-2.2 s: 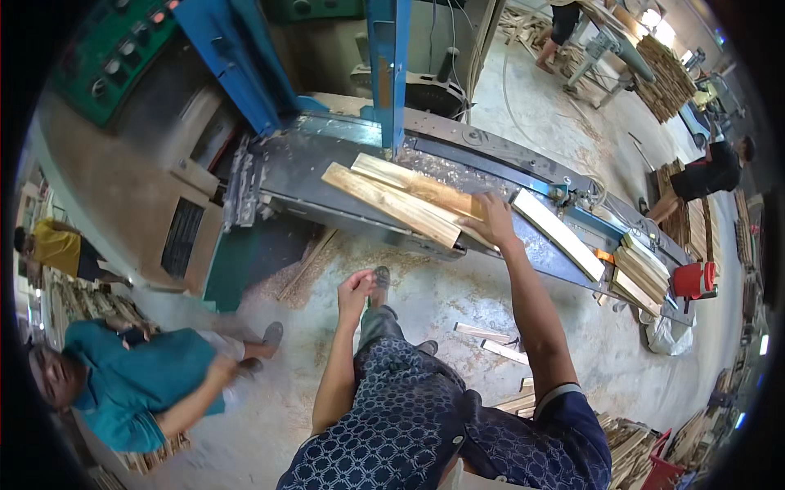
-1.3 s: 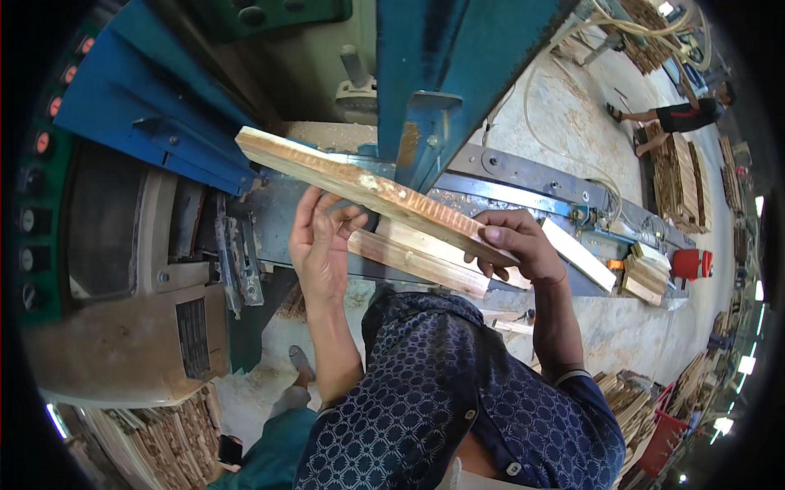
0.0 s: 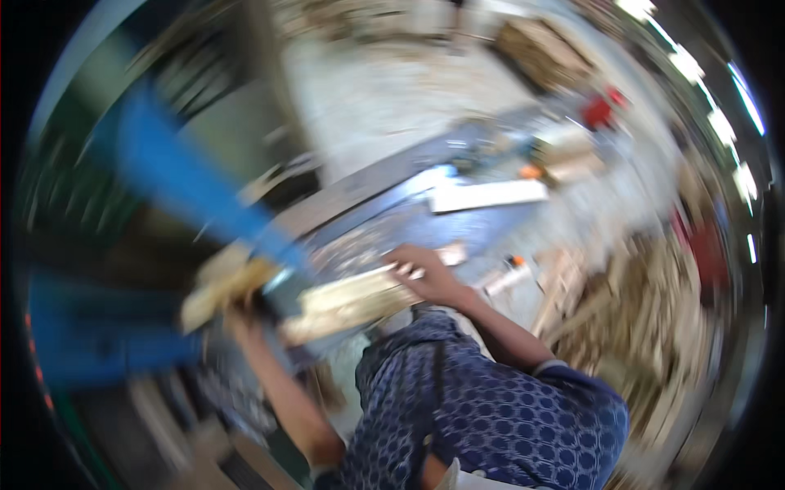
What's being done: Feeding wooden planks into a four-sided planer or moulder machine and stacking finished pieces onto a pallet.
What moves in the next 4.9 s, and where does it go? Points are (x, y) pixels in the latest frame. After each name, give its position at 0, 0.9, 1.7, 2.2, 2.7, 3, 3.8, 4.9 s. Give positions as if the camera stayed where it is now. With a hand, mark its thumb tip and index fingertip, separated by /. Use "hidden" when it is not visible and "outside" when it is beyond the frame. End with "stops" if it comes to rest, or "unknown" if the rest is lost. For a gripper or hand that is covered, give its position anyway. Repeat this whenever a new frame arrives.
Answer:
brown wooden plank: (228, 288) hidden (226, 330) (226, 330) hidden hidden hidden hidden
pale white wooden plank: (488, 195) (493, 188) (97, 274) (190, 286) (211, 283) (232, 279) hidden hidden
left hand: (221, 301)/(228, 293) (429, 227)/(404, 209) (56, 305)/(64, 293) (178, 289)/(184, 285) (287, 304)/(303, 322) (488, 221)/(485, 228) (549, 159)/(535, 132) (555, 142)/(548, 158)
right hand: (390, 275)/(384, 262) (504, 206)/(499, 186) (394, 258)/(372, 234) (412, 267)/(399, 254) (491, 221)/(486, 210) (560, 184)/(563, 173) (555, 167)/(559, 176) (560, 150)/(558, 166)

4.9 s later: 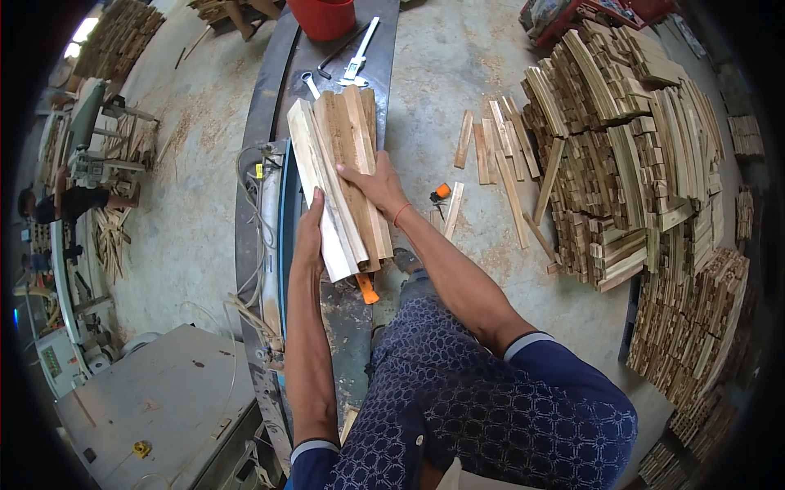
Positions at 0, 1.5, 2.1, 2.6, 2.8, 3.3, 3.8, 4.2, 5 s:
bundle of wooden planks: (341, 181) (335, 407) (335, 393) (338, 402) (338, 402) (333, 409) (326, 402) (330, 402) outside
brown wooden plank: hidden (315, 403) (316, 394) (310, 391) (296, 391) (309, 404) (306, 397) hidden hidden
left hand: (318, 190)/(339, 194) (360, 429)/(318, 416) (360, 412)/(314, 394) (363, 408)/(318, 397) (360, 405)/(317, 397) (350, 410)/(308, 407) (351, 415)/(322, 423) (348, 394)/(341, 376) outside
right hand: (339, 170)/(367, 162) (319, 376)/(309, 390) (369, 294)/(361, 282) (312, 377)/(313, 358) (293, 377)/(306, 363) (317, 383)/(305, 373) (365, 381)/(304, 382) (352, 395)/(308, 375) outside

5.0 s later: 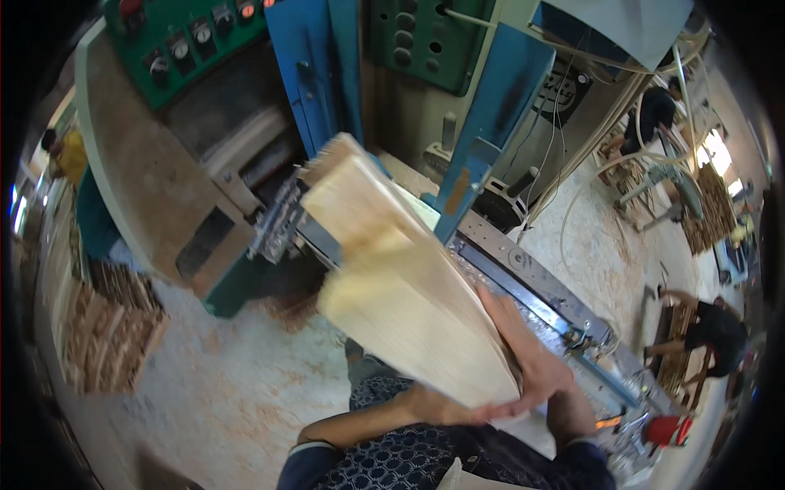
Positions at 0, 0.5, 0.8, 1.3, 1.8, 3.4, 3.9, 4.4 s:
bundle of wooden planks: (411, 288) (408, 53) (416, 53) (420, 105) (401, 176) (393, 179) stops
left hand: (492, 422)/(498, 372) outside/(422, 11) (394, 0)/(421, 24) (400, 72)/(420, 86) (402, 144)/(401, 153) (387, 186)/(410, 170) stops
right hand: (485, 413)/(486, 286) (597, 231)/(585, 173) (539, 153)/(620, 123) (503, 107)/(502, 59) (505, 121)/(495, 103) unknown

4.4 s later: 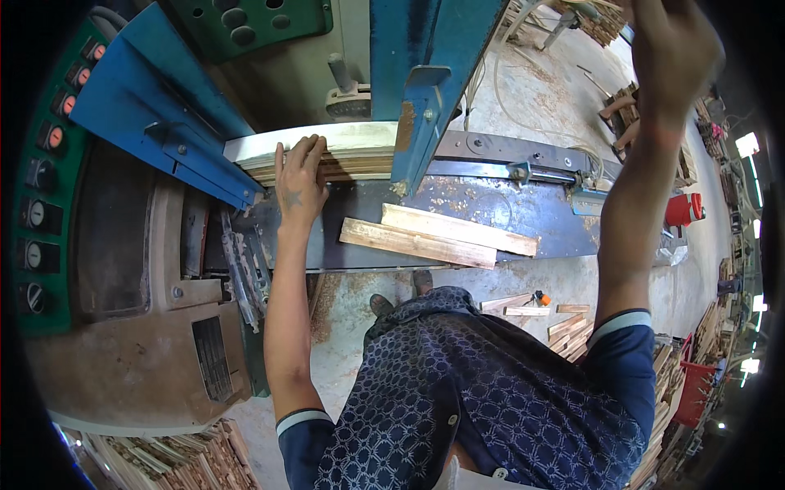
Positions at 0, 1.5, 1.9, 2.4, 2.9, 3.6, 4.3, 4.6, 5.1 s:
tan wooden plank: (417, 244) (406, 240) (355, 250) (337, 232) (310, 77) (309, 153) (323, 150) stops
left hand: (313, 169)/(324, 138) (361, 249)/(324, 217) (356, 254)/(347, 231) (363, 251)/(357, 223) (258, 64)/(260, 63) (308, 145)/(307, 148) (351, 183)/(339, 149) (351, 184)/(337, 151) (344, 191)/(324, 158)
right hand: outside (453, 253)/(431, 274) (432, 276)/(424, 249) (443, 264)/(442, 249) (485, 235)/(480, 236) (460, 246)/(458, 244) (466, 250)/(464, 220) (465, 249)/(463, 222) (466, 250)/(462, 226)

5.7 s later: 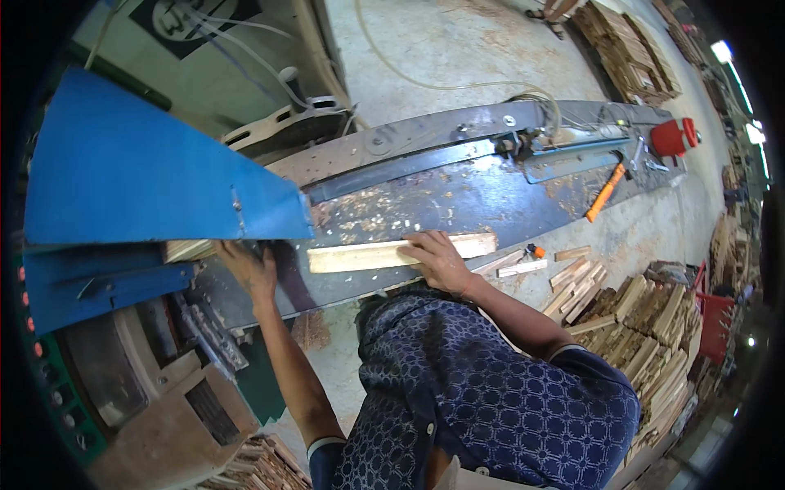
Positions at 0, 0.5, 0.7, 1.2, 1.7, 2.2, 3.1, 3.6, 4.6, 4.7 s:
light wooden plank: (402, 252) (459, 269) (471, 260) (358, 323) (440, 311) (544, 305) (462, 235) (453, 236) stops
left hand: (264, 248)/(226, 229) (318, 321)/(302, 312) (353, 330)/(348, 319) (336, 344)/(332, 335) (329, 369)/(328, 361) (323, 354)/(325, 351) (319, 359)/(321, 358) (352, 339)/(355, 339) (483, 276)/(473, 263) (484, 275)/(474, 264)
right hand: (419, 265)/(403, 247) (490, 298)/(480, 268) (498, 294)/(495, 269) (372, 330)/(359, 298) (433, 311)/(451, 282) (536, 292)/(551, 284) (454, 238)/(472, 231) (485, 334)/(485, 328) (533, 253)/(536, 251) (541, 254)/(546, 253)

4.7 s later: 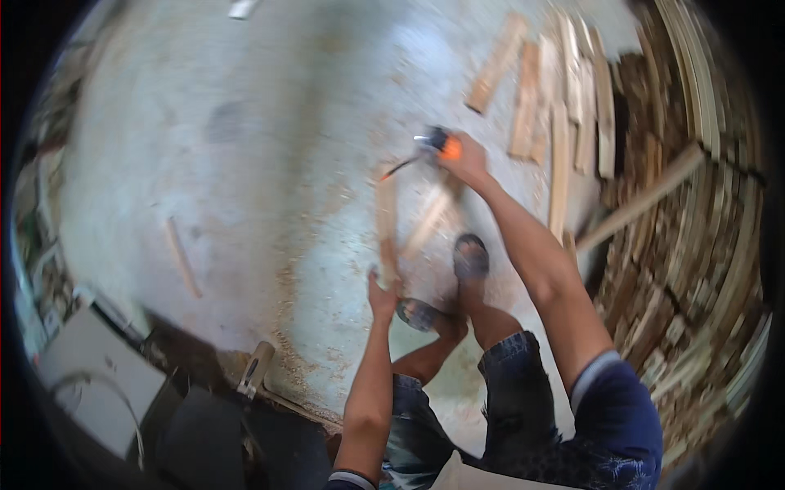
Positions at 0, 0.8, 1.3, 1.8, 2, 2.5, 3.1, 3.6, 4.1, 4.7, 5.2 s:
left hand: (397, 280)/(375, 272) (424, 463)/(421, 456) (437, 469)/(437, 460) (400, 469)/(402, 466) (403, 468)/(405, 465) (376, 483)/(378, 479) outside outside outside outside outside

